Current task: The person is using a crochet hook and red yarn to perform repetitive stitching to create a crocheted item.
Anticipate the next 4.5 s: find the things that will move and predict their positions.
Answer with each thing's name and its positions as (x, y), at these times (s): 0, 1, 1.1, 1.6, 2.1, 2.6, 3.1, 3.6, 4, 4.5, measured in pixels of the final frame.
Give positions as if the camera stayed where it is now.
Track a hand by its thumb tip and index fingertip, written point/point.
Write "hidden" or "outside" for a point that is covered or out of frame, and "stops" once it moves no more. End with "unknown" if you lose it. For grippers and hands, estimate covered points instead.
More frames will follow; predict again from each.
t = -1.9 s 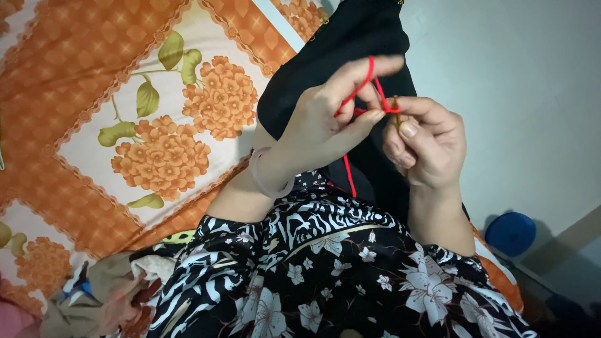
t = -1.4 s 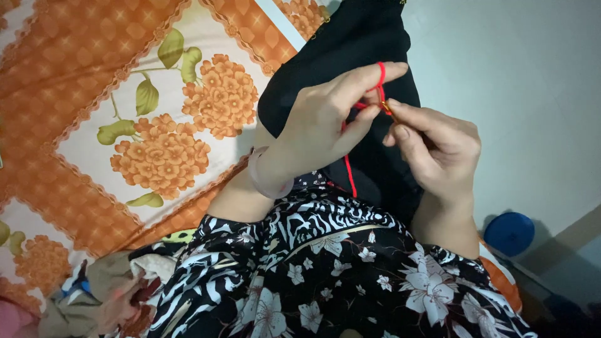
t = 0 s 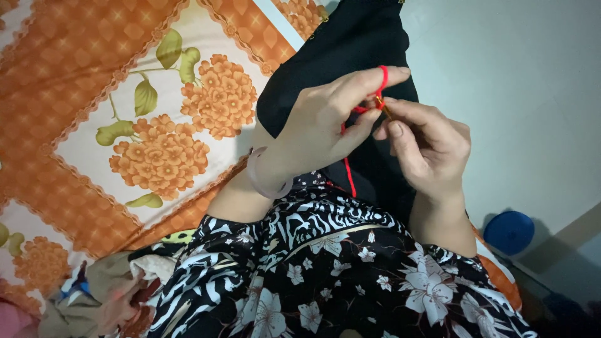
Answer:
gold crochet hook: (388, 115) (397, 108) (397, 108) (392, 114) (408, 121) (408, 118) (393, 114) (396, 113) (390, 114) (405, 121)
red yarn with crocheted chain: (377, 104) (383, 97) (383, 96) (376, 100) (392, 106) (389, 97) (383, 96) (384, 96) (376, 100) (394, 113)
left hand: (370, 109)/(402, 74) (374, 101)/(388, 66) (375, 101)/(384, 70) (373, 97)/(384, 64) (383, 107)/(392, 78) (364, 90)/(394, 72) (383, 99)/(388, 65) (379, 97)/(390, 75) (372, 79)/(383, 60) (396, 120)/(398, 90)
right hand: (393, 121)/(387, 102) (399, 116)/(402, 94) (400, 115)/(403, 96) (400, 120)/(393, 107) (411, 129)/(406, 96) (413, 122)/(410, 91) (396, 120)/(396, 92) (401, 121)/(400, 95) (393, 120)/(392, 97) (409, 128)/(410, 109)

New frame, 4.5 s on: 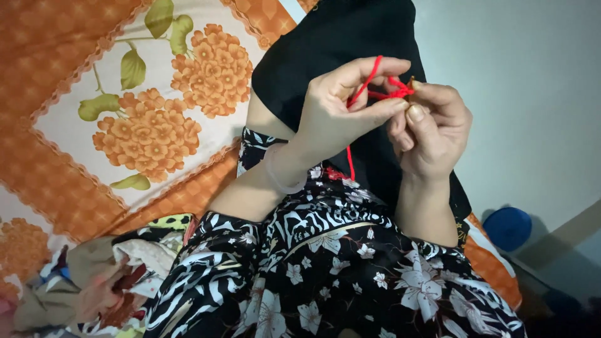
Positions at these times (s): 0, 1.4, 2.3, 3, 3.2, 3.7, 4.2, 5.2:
gold crochet hook: (408, 101) (405, 111) (394, 111) (402, 111) (404, 110) (398, 107) (391, 110) (382, 115)
red yarn with crocheted chain: (396, 93) (395, 100) (382, 99) (391, 104) (391, 104) (387, 97) (382, 95) (371, 98)
left hand: (398, 101)/(401, 67) (386, 94)/(389, 87) (385, 103)/(382, 93) (384, 110)/(385, 94) (382, 110)/(386, 98) (376, 96)/(387, 71) (373, 96)/(382, 61) (364, 97)/(375, 62)
right hand: (413, 109)/(413, 88) (409, 115)/(413, 103) (399, 117)/(396, 105) (405, 117)/(405, 105) (407, 115)/(407, 104) (404, 111)/(402, 100) (393, 115)/(393, 95) (384, 122)/(383, 101)

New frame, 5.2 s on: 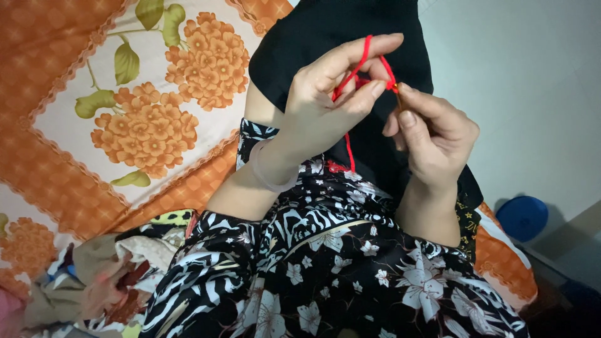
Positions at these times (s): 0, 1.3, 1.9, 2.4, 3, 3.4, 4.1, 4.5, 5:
gold crochet hook: (401, 104) (404, 102) (402, 103) (397, 101) (397, 101) (402, 93) (392, 94) (392, 100) (386, 100)
red yarn with crocheted chain: (390, 84) (395, 87) (396, 90) (383, 90) (385, 91) (397, 89) (385, 85) (380, 90) (374, 89)
left hand: (382, 83)/(396, 41) (390, 82)/(407, 53) (390, 88)/(405, 58) (400, 97)/(399, 71) (403, 89)/(406, 72) (400, 85)/(416, 78) (384, 81)/(407, 60) (369, 87)/(403, 58) (367, 83)/(398, 52)
right hand: (403, 112)/(403, 87) (407, 106)/(407, 85) (406, 113)/(408, 91) (400, 110)/(402, 85) (401, 106)/(406, 81) (403, 100)/(407, 79) (401, 101)/(398, 88) (403, 106)/(395, 93) (401, 109)/(389, 95)

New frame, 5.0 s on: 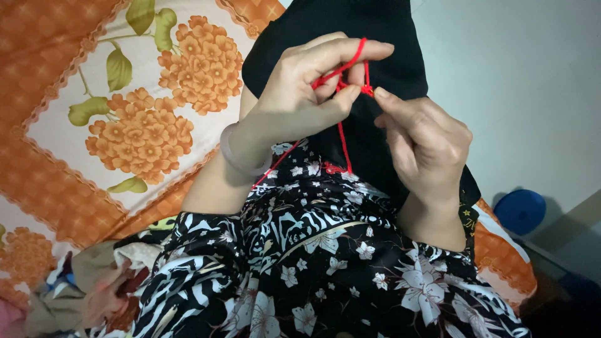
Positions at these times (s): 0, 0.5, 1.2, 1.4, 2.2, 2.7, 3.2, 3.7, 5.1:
left hand: (358, 84)/(389, 51) (363, 88)/(389, 49) (367, 78)/(387, 47) (366, 75)/(383, 47) (362, 82)/(382, 51) (363, 83)/(382, 50) (362, 83)/(384, 45) (370, 89)/(389, 57) (365, 90)/(382, 79)

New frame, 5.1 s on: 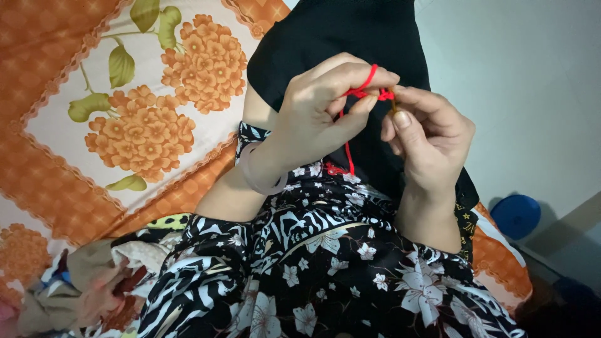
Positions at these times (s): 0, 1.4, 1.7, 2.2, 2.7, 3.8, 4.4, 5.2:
gold crochet hook: (394, 107) (393, 103) (395, 104) (390, 104) (388, 107) (389, 109) (386, 117) (384, 114)
red yarn with crocheted chain: (381, 95) (382, 86) (384, 89) (378, 91) (375, 97) (376, 100) (374, 108) (371, 105)
left hand: (373, 92)/(392, 82) (376, 88)/(389, 65) (373, 89)/(390, 70) (375, 87)/(393, 81) (370, 95)/(391, 85) (373, 104)/(390, 93) (370, 106)/(384, 98) (367, 103)/(382, 92)
right hand: (399, 114)/(396, 91) (398, 109)/(396, 83) (398, 111)/(397, 87) (393, 109)/(393, 88) (390, 110)/(388, 93) (391, 107)/(386, 86) (389, 120)/(386, 103) (387, 116)/(387, 106)

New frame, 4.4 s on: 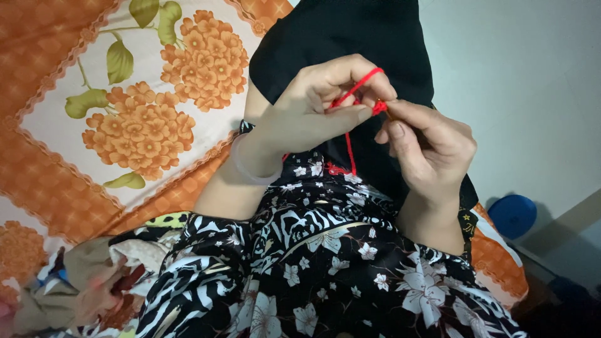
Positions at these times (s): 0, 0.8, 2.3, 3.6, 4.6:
red yarn with crocheted chain: (377, 107) (374, 104) (374, 97) (379, 102) (396, 100)
left hand: (374, 104)/(388, 96) (371, 102)/(386, 90) (371, 96)/(383, 80) (375, 101)/(389, 86) (388, 101)/(399, 87)
right hand: (393, 119)/(389, 102) (390, 115)/(391, 105) (393, 115)/(392, 100) (392, 118)/(405, 90) (407, 119)/(402, 93)

